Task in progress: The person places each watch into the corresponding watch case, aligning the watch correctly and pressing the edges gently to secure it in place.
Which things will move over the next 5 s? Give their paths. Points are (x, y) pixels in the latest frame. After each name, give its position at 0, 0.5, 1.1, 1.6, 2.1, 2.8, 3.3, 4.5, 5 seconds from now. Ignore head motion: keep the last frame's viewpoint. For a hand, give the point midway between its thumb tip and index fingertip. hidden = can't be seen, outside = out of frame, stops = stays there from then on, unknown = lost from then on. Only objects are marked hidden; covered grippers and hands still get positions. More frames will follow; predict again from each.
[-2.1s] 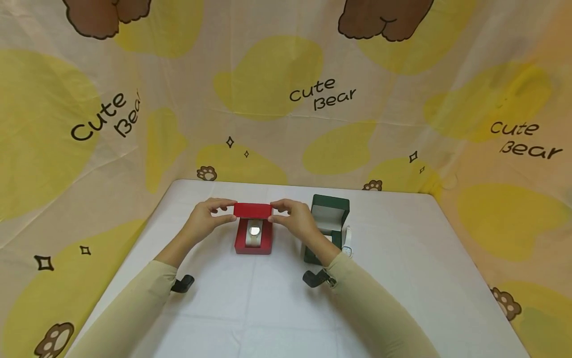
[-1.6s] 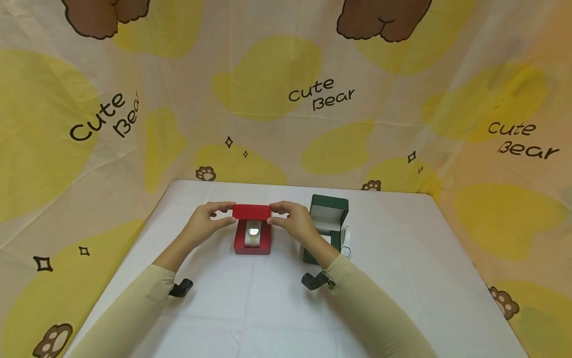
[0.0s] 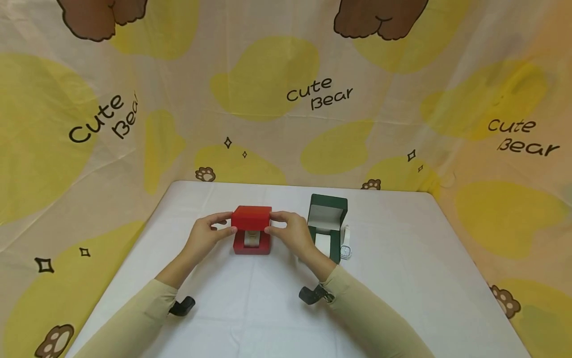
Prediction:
left hand: (232, 221) (232, 223) (233, 231) (232, 234) (232, 239) (233, 239) (237, 238) (277, 246) (296, 248)
right hand: (263, 222) (263, 224) (265, 231) (265, 235) (265, 238) (265, 240) (271, 244) (304, 248) (316, 248)

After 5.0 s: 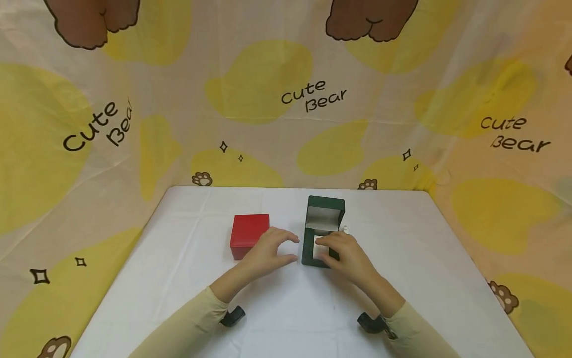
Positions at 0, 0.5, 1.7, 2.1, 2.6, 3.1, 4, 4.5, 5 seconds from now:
left hand: (294, 250) (307, 250) (314, 245) stops
right hand: (314, 250) (326, 249) (345, 246) (346, 248) (345, 250) (344, 252) (344, 253) (345, 250) (344, 248)

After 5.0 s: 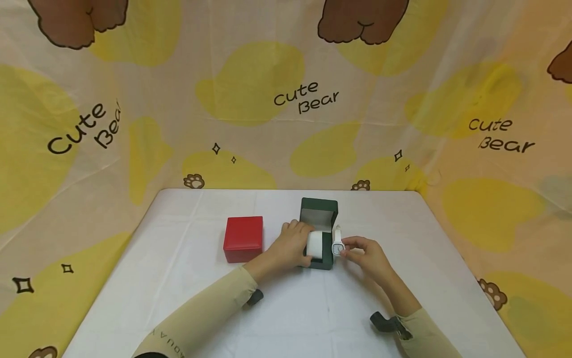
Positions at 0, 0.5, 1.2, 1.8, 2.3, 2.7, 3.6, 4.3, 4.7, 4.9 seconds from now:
white square-faced watch: (338, 249) (336, 248) (320, 246) (305, 247) (302, 244) (299, 243) (294, 240) stops
white watch cushion: (314, 245) (313, 243) (301, 247) (295, 250) (294, 248) (295, 247) (290, 246) stops
left hand: (309, 245) (309, 243) (297, 248) (291, 251) (291, 248) (290, 245) (284, 246) stops
right hand: (337, 249) (334, 248) (320, 246) (305, 246) (304, 244) (302, 244) (297, 253) stops

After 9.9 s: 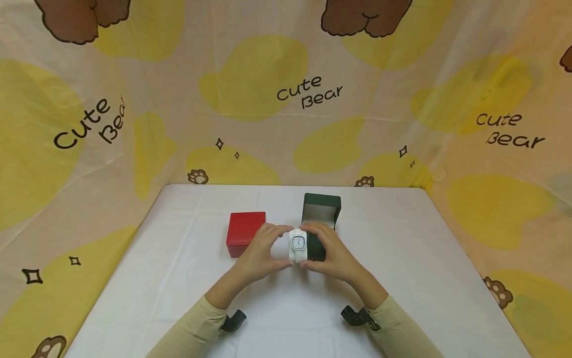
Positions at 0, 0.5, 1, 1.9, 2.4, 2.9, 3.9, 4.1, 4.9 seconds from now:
white square-faced watch: (299, 243) (298, 242) (299, 244) (298, 244) (296, 243) (298, 243) (310, 236) (314, 237) (319, 236)
white watch cushion: (298, 246) (296, 245) (297, 246) (297, 246) (297, 245) (297, 245) (310, 239) (313, 239) (319, 239)
left hand: (290, 247) (289, 247) (289, 247) (289, 247) (289, 246) (289, 245) (302, 239) (306, 239) (311, 239)
right hand: (298, 247) (296, 245) (295, 247) (296, 246) (298, 244) (301, 244) (313, 239) (316, 240) (322, 240)

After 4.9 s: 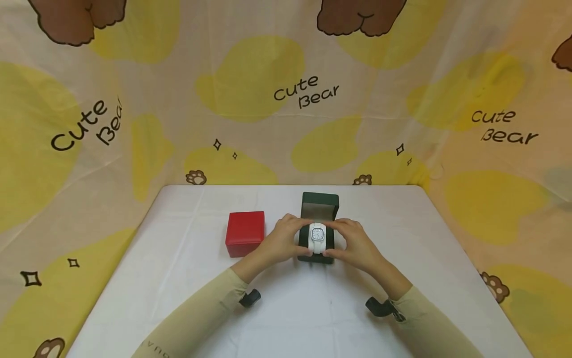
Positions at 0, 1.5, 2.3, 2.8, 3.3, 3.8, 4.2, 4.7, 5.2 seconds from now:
left hand: (310, 238) (311, 239) (312, 240) (311, 241) (310, 240) (311, 240) (310, 239) (305, 237) (297, 229)
right hand: (320, 239) (320, 240) (319, 240) (319, 241) (319, 240) (320, 240) (320, 240) (325, 239) (334, 234)

